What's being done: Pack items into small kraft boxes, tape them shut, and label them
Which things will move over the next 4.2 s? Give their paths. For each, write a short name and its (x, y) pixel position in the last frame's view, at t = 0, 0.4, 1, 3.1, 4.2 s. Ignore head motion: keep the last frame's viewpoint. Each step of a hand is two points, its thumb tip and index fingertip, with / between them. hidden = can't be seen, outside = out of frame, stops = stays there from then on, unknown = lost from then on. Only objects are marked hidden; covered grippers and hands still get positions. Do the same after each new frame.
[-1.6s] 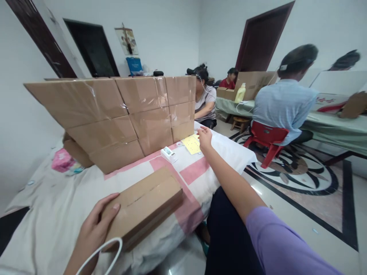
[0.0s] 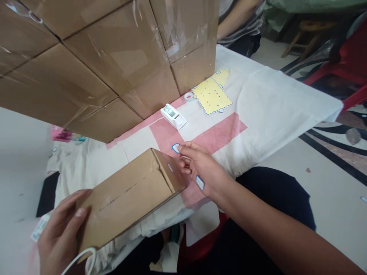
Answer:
small kraft box: hidden (118, 214) (118, 214) (129, 207) (129, 205)
blue-edged white label sticker: (177, 148) (176, 150) (168, 148) (164, 179) (162, 182)
blue-edged white label sticker: (200, 183) (205, 197) (195, 193) hidden hidden
right hand: (174, 147)/(180, 150) (177, 150)/(183, 148) (169, 152)/(175, 148) (162, 179)/(170, 179) (156, 184)/(167, 182)

